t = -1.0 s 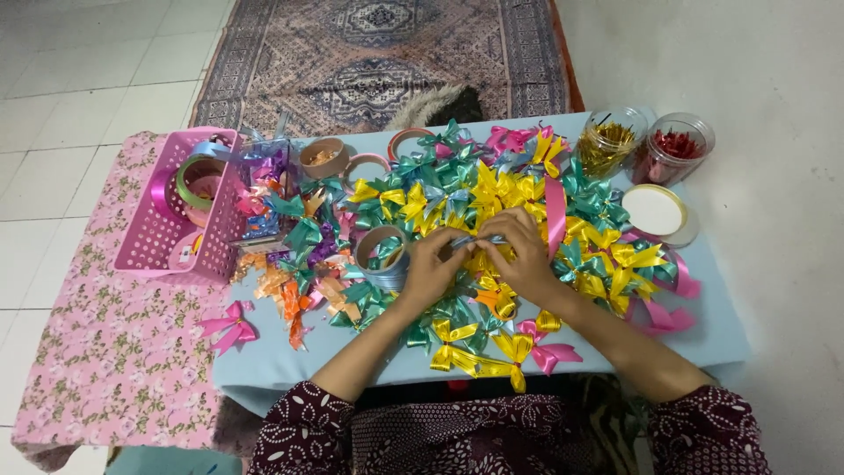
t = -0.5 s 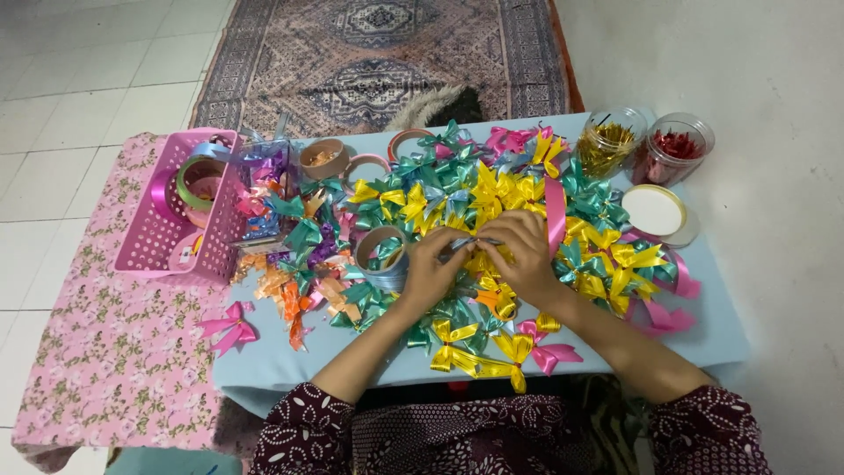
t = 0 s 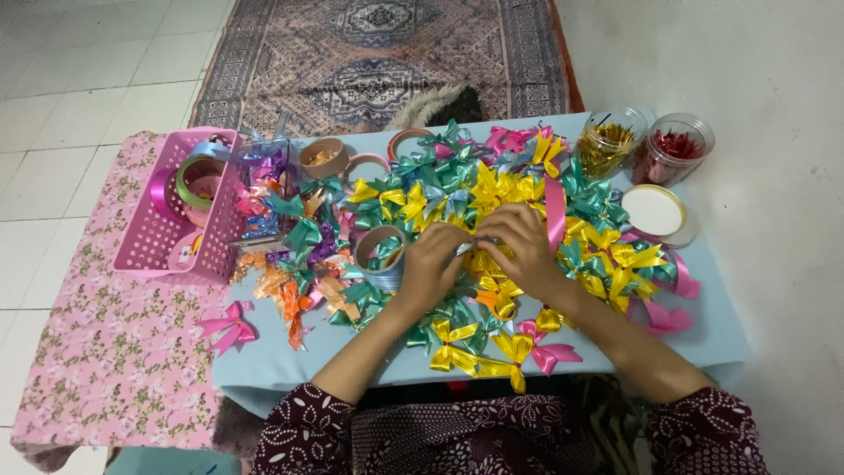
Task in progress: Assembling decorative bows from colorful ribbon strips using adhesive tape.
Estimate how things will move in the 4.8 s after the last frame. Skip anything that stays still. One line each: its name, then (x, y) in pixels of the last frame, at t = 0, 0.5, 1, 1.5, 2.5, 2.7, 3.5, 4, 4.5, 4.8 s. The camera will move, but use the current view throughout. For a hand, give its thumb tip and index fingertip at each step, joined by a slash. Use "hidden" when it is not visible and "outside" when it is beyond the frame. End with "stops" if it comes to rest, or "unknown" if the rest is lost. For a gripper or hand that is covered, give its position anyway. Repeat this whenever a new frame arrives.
left hand: (465, 247)/(476, 239) (465, 249)/(471, 243) (474, 244)/(466, 235) (474, 252)/(468, 239) (453, 227)/(453, 239) (453, 228)/(450, 236) (472, 248)/(468, 234) (462, 236)/(464, 234) (473, 243)/(468, 235) (468, 242)/(465, 240)
right hand: (478, 239)/(475, 236) (480, 243)/(475, 240) (482, 241)/(476, 236) (482, 243)/(479, 236) (497, 224)/(492, 223) (497, 225)/(492, 224) (483, 236)/(482, 234) (485, 230)/(481, 233) (479, 236)/(483, 229) (480, 237)/(480, 240)

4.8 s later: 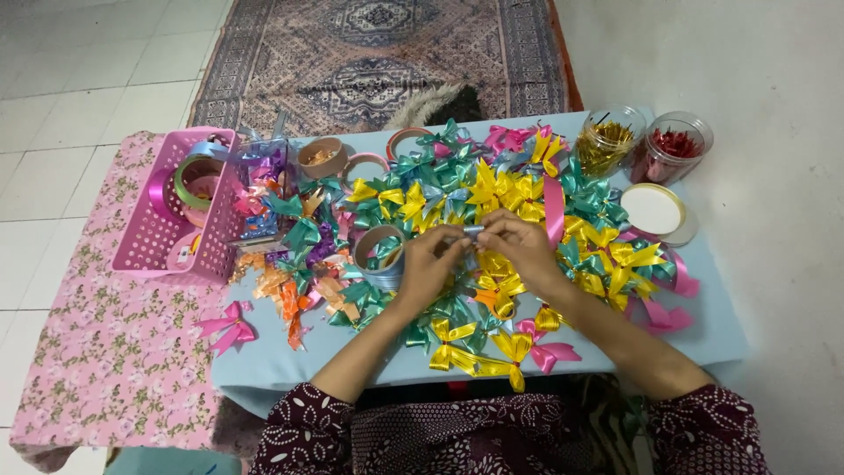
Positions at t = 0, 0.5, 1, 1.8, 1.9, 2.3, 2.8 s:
left hand: (467, 241)/(465, 239) (467, 240)/(470, 236) (461, 232)/(466, 222) (455, 224)/(448, 215) (456, 225)/(449, 217) (470, 242)/(458, 228) (475, 254)/(469, 253)
right hand: (479, 236)/(479, 239) (477, 235)/(471, 235) (498, 219)/(495, 221) (470, 255)/(471, 238) (471, 254)/(471, 241) (484, 240)/(478, 240) (492, 234)/(490, 241)

